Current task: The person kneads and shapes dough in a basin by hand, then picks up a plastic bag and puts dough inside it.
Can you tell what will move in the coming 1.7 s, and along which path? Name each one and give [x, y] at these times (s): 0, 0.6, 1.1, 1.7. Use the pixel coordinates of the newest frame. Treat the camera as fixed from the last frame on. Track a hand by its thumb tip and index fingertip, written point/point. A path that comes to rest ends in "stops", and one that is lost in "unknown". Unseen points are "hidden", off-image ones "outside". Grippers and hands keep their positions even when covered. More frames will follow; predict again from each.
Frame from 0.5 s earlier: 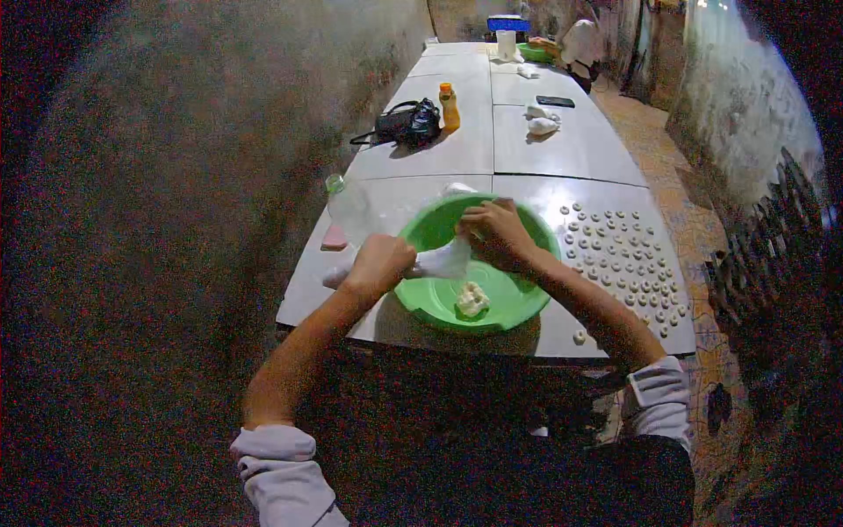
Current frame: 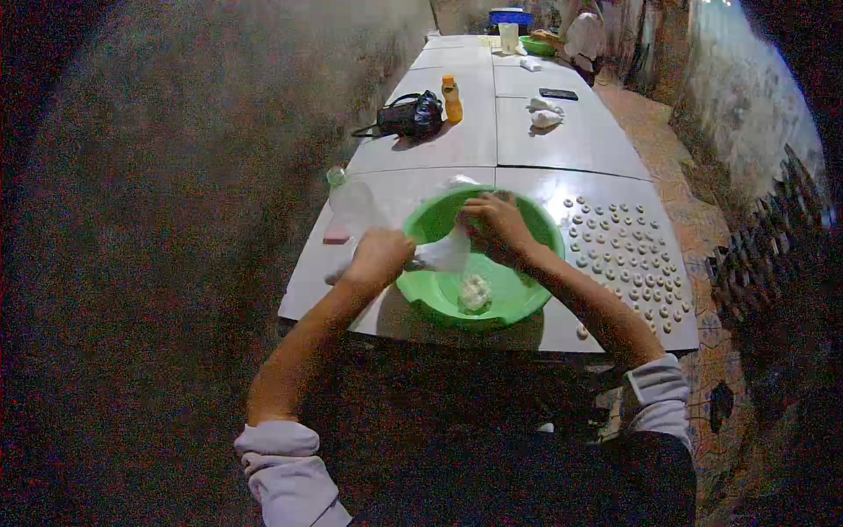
translucent white plastic bag: [424, 257] [423, 227] [425, 195] [452, 206]
left hand: [398, 255]/[394, 252] [402, 248]/[406, 233] [432, 212]/[432, 187] [478, 220]/[469, 193]
right hand: [469, 224]/[462, 218] [462, 185]/[457, 174] [458, 157]/[462, 156] [454, 156]/[460, 152]

